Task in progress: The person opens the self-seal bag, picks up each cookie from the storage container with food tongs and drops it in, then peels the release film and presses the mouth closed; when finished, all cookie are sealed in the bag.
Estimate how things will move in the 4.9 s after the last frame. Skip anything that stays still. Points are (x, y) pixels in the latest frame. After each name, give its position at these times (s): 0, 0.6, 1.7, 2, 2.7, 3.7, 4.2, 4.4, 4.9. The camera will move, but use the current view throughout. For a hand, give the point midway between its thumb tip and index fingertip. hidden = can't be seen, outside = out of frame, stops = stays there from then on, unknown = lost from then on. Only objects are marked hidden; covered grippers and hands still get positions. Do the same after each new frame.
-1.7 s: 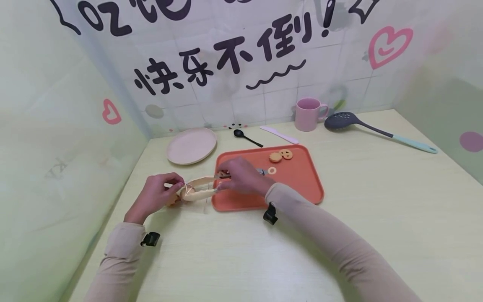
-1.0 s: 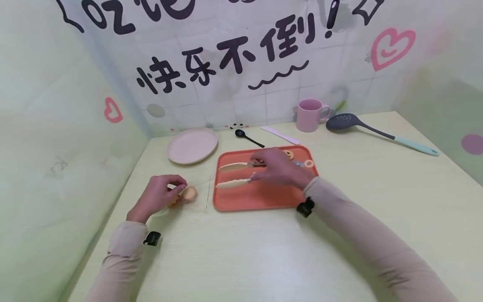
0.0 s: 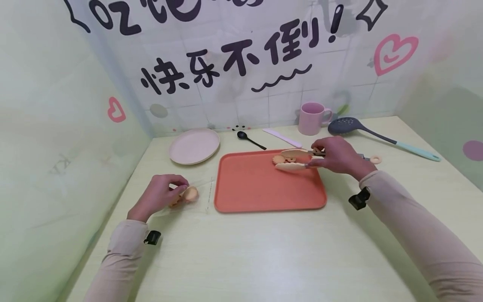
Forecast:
beige food tongs: (321, 159) (312, 162) (263, 176) (249, 180) (238, 182) (231, 181) (273, 169) (299, 162) (334, 160)
round cookie: (278, 159) (267, 166) (220, 188) (208, 192) (196, 192) stops
right hand: (312, 160) (303, 164) (252, 181) (240, 185) (229, 186) (222, 186) (262, 172) (289, 164) (324, 161)

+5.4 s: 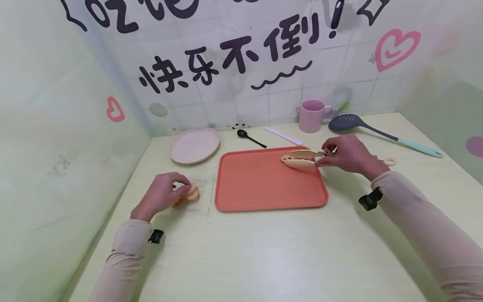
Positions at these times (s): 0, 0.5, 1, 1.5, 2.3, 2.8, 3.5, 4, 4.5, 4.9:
beige food tongs: (332, 159) (305, 165) (255, 176) (243, 177) (234, 179) (235, 179) (238, 179) (259, 175) (320, 160) (359, 160)
round smiley-face cookie: (287, 159) (261, 168) (215, 186) (204, 185) (194, 185) (194, 186) hidden hidden hidden (190, 186)
left hand: (189, 188) (188, 185) (187, 181) (189, 181) (191, 184) (193, 187) (193, 185) (192, 185) (193, 184) (194, 178)
right hand: (323, 159) (296, 167) (244, 180) (235, 181) (227, 182) (228, 184) (231, 182) (248, 178) (313, 161) (353, 160)

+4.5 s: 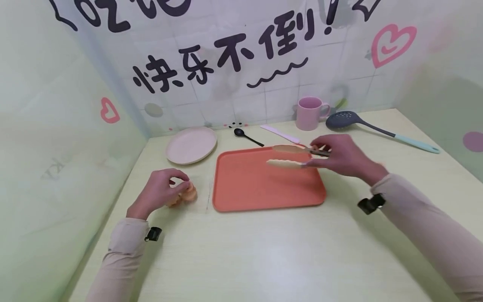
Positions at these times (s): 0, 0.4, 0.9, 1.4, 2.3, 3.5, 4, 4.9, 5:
beige food tongs: (317, 158) (356, 157) (357, 161) (352, 161) (358, 163) stops
left hand: (190, 184) (191, 178) (202, 170) (203, 175) (204, 176) (204, 175) (205, 176) (202, 173) (203, 172)
right hand: (310, 159) (351, 157) (358, 159) (353, 161) (212, 178) (204, 177) (207, 177) stops

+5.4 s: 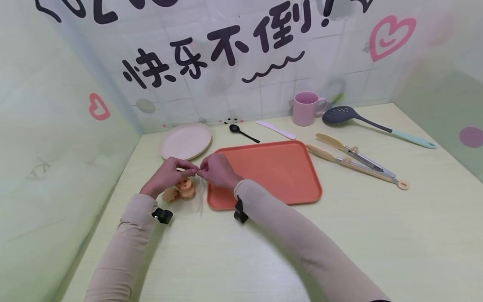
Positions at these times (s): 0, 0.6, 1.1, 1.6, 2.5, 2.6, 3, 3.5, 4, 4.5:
thin release film strip: (202, 193) (203, 193) (202, 192) (203, 193) (204, 193) (204, 193) (203, 195) (201, 197) (203, 192) (206, 181)
right hand: (198, 172) (202, 173) (202, 173) (204, 171) (207, 169) (205, 171) (202, 175) (201, 175) (197, 171) (207, 167)

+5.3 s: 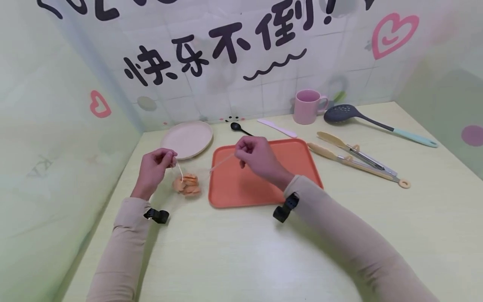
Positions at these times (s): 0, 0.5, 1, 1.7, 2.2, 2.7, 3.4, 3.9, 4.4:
clear self-seal bag with cookies: (186, 182) (185, 180) (180, 183) (180, 184) (180, 185) (179, 185) (184, 178) (198, 171) (211, 162)
thin release film strip: (223, 162) (265, 156) (329, 145) (354, 177) (347, 193) stops
left hand: (175, 154) (172, 155) (164, 155) (169, 158) (171, 158) (170, 159) (173, 153) (181, 143) (196, 135)
right hand: (237, 153) (283, 145) (352, 136) (382, 191) (356, 215) (385, 182) (289, 173) (230, 158) (238, 153)

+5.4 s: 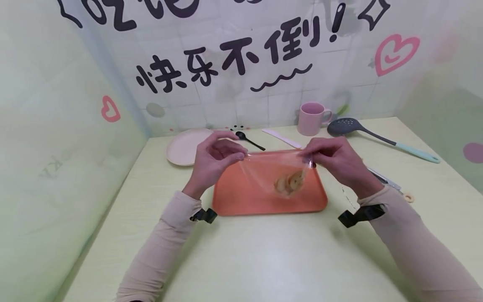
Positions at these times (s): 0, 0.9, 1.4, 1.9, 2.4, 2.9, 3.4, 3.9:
clear self-seal bag with cookies: (279, 174) (278, 175) (267, 173) (241, 182) (239, 178) (241, 176) (230, 177) (193, 201)
left hand: (242, 148) (239, 166) (242, 157) (240, 152) (228, 152) (212, 156) (188, 162) (161, 173)
right hand: (304, 154) (306, 159) (299, 160) (263, 171) (245, 162) (266, 170) (244, 169) (203, 185)

